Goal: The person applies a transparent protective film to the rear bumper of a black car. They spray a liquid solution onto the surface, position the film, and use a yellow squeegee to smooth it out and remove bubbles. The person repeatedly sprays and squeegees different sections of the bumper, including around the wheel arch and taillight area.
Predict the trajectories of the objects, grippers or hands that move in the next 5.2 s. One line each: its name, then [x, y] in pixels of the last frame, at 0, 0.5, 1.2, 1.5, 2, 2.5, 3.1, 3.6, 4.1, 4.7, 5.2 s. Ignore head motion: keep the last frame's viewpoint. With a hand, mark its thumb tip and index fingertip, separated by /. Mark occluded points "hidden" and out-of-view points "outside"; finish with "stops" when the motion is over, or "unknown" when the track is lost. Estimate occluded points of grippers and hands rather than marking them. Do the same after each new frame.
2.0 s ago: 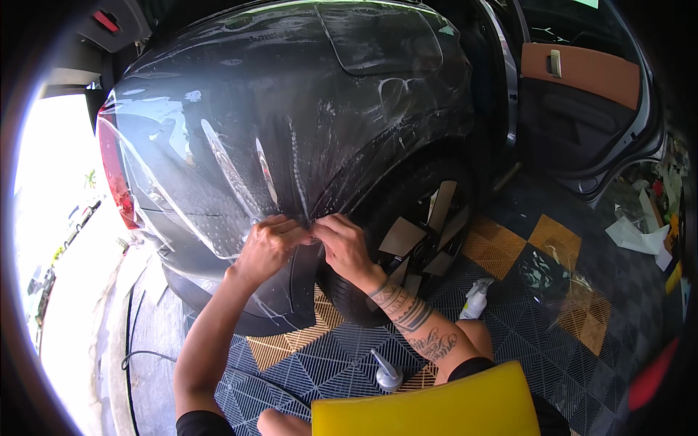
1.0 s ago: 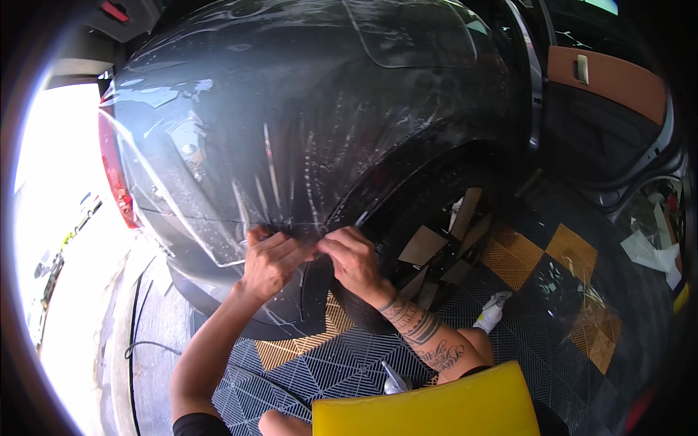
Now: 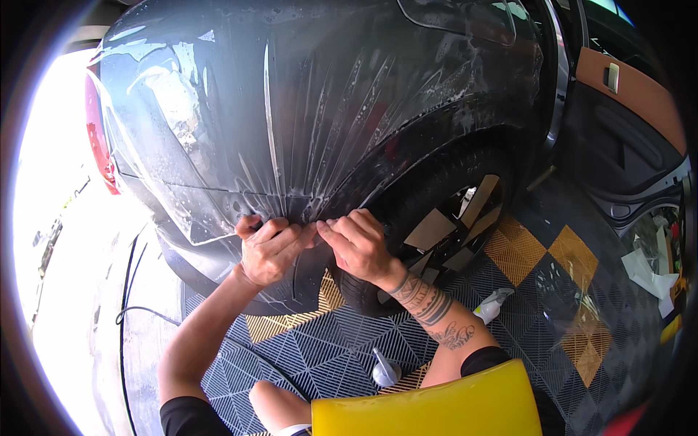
yellow squeegee: [425, 407] [424, 377] [350, 108] [344, 194] [328, 210] [338, 300] [309, 203] [316, 181] [290, 229] [391, 6] [303, 146]
transparent protective film: [300, 120] [315, 95] [281, 131] [285, 120] [300, 110] [300, 110] [306, 113] [301, 126] [285, 124] [264, 108] [226, 116]
left hand: [307, 242]/[313, 228] [316, 240]/[322, 231] [309, 247]/[313, 230] [308, 248]/[313, 237] [286, 258]/[290, 245] [344, 210]/[293, 143] [326, 227]/[251, 195] [324, 245]/[253, 210] [254, 282]/[233, 256] [174, 216]/[210, 221] [158, 249]/[157, 237]
right hand: [333, 236]/[323, 224] [541, 405]/[512, 433] [348, 116]/[313, 90] [337, 204]/[304, 175] [324, 226]/[303, 199] [345, 303]/[327, 295] [332, 210]/[306, 193] [331, 197]/[305, 178] [299, 250]/[275, 235] [385, 17]/outside [275, 190]/[230, 171]

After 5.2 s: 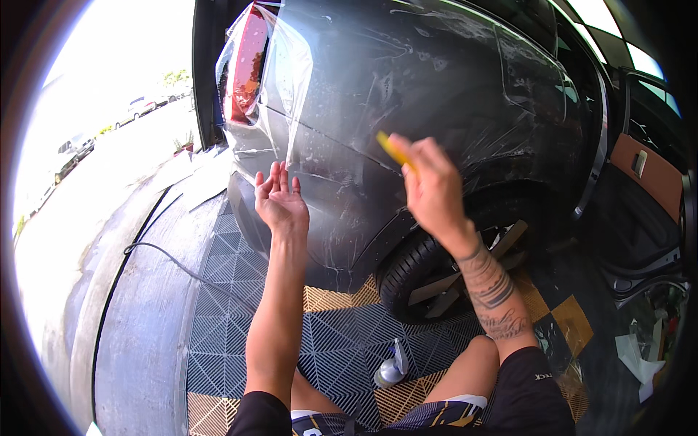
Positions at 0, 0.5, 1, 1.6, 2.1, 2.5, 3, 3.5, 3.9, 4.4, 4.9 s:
yellow squeegee: [396, 150] [458, 80] [372, 294] [631, 226] stops
transparent protective film: [376, 104] [421, 108] [421, 108] [421, 108] [487, 148] [514, 127] [504, 134] [509, 129] [504, 128] [508, 129] [512, 128]
grey spray bottle with yellow label: [390, 368] [390, 368] [390, 368] [415, 353] [593, 238] [602, 202] [597, 181] [599, 173] [595, 165] [597, 158] [592, 152]
left hand: [268, 178]/[260, 171] [299, 211]/[293, 200] [365, 304]/[366, 294] [585, 245]/[581, 232] [549, 196]/[551, 197] [591, 186]/[566, 168] [571, 178]/[573, 174] [584, 178]/[580, 169] [578, 148]/[561, 143] [579, 156]/[565, 143] [581, 162]/[566, 149]
right hand: [411, 165]/[394, 139] [473, 113]/[471, 89] [456, 299]/[469, 278] [407, 333]/[408, 313] [592, 223]/[572, 209] [595, 186]/[576, 178] [590, 168]/[578, 172] [590, 162]/[575, 157] [586, 155]/[568, 149] [586, 149]/[569, 142] [583, 151]/[570, 140]

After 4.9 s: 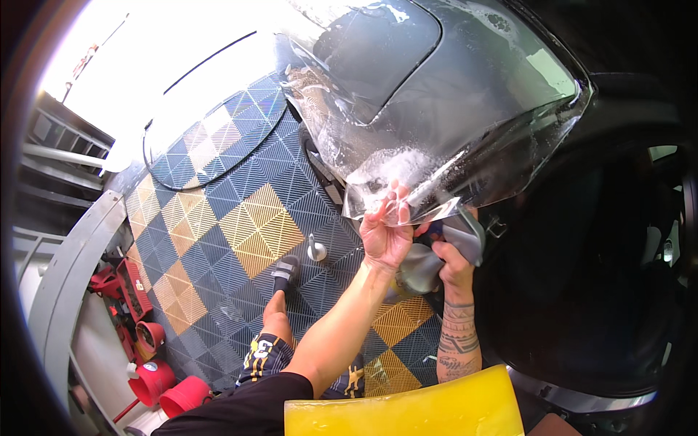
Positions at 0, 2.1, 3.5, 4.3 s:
yellow squeegee: [402, 408] [402, 408] [402, 408] [280, 74]
transparent protective film: [420, 114] [436, 135] [443, 139] [427, 106]
grey spray bottle with yellow label: [429, 259] [333, 273] stops
left hand: [376, 213]/[390, 180] [354, 194]/[373, 206] [366, 195]/[387, 202] [379, 203]/[393, 207]
right hand: [439, 246]/[452, 210] [392, 226]/[395, 231] [400, 233]/[407, 237] [268, 77]/[253, 70]

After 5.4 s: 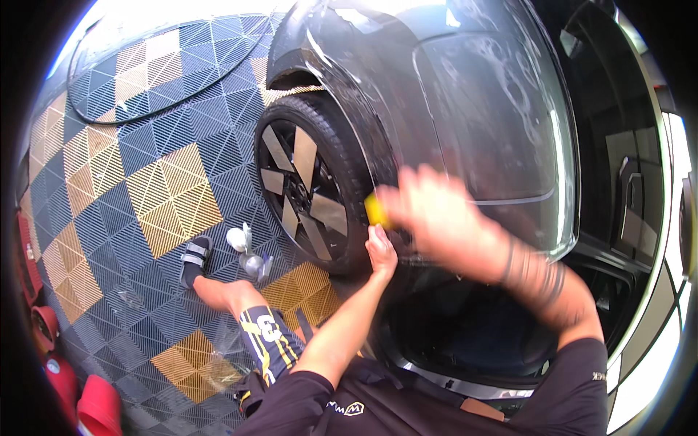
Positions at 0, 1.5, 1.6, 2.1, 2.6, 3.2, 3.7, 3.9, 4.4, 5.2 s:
yellow squeegee: [380, 209] [473, 234] [487, 251] [613, 172] [587, 214] [421, 269] [507, 222] [520, 216] [462, 232] [441, 244]
transparent protective film: [442, 131] [450, 146] [451, 155] [463, 149] [474, 166] [451, 148] [449, 150] [448, 163] [453, 180] [433, 191]
left hand: [379, 224]/[383, 231] [370, 220]/[368, 216] [371, 224]/[371, 223] [369, 224]/[373, 230] [371, 228]/[375, 239] [374, 216]/[377, 224] [366, 215]/[370, 222] [366, 229]/[369, 234] [378, 219]/[388, 223] [395, 215]/[407, 225]
right hand: [413, 204]/[393, 189] [508, 262]/[503, 247] [517, 266]/[515, 250] [579, 159]/[574, 144] [576, 224]/[574, 210] [458, 288]/[457, 269] [523, 247]/[525, 225] [520, 238]/[529, 223] [458, 243]/[468, 228] [465, 223]/[474, 216]

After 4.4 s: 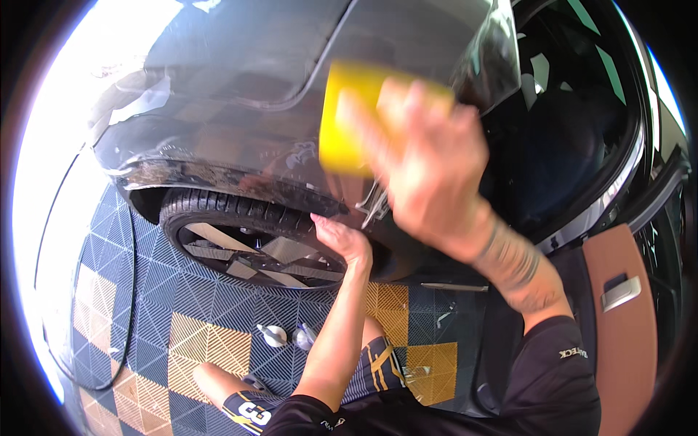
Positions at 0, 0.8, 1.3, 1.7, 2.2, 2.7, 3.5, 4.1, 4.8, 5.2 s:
yellow squeegee: [371, 120] [324, 108] [330, 167] [303, 202] [314, 195] [259, 218] [320, 197] [335, 206] [80, 116] [285, 319]
transparent protective film: [284, 93] [273, 135] [282, 163] [269, 173] [258, 161] [258, 161] [320, 112] [338, 109] [283, 104] [283, 82]
left hand: [310, 211]/[325, 200] [312, 192]/[337, 182] [308, 207]/[332, 203] [289, 228]/[312, 217] [286, 272]/[279, 259] [276, 216]/[254, 188] [326, 204]/[323, 178] [318, 205]/[333, 202] [121, 108]/[113, 93] [287, 324]/[286, 312]
right hand: [369, 143]/[351, 109] [327, 111]/[325, 84] [345, 181]/[347, 165] [331, 205]/[335, 200] [333, 202]/[336, 197] [293, 272]/[287, 251] [381, 195]/[385, 193] [394, 208]/[399, 200] [407, 207]/[408, 200] [420, 198]/[416, 190]

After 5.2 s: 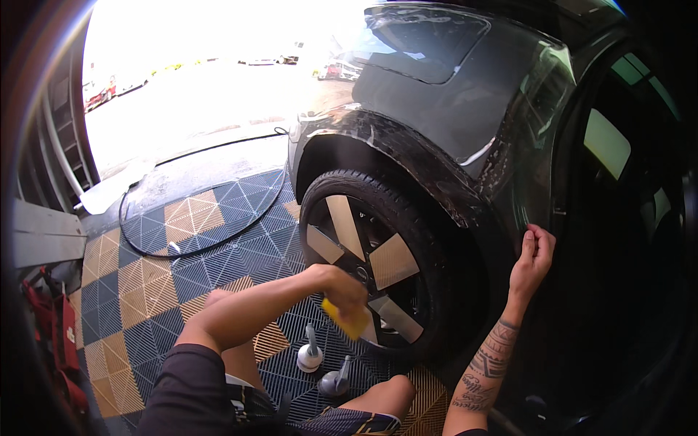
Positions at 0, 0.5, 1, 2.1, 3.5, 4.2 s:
yellow squeegee: [346, 316] [282, 334] [197, 262] [50, 285] hidden hidden
transparent protective film: [453, 104] [447, 100] [377, 145] stops
left hand: [344, 318]/[352, 313] [282, 341]/[284, 335] [196, 271]/[210, 263] [64, 307]/[73, 316] [68, 294]/[75, 297] [123, 167]/[123, 173]
right hand: [533, 234]/[530, 229] [522, 230]/[527, 225] [520, 239]/[533, 238] outside [364, 342]/[361, 352] [257, 134]/[261, 142]

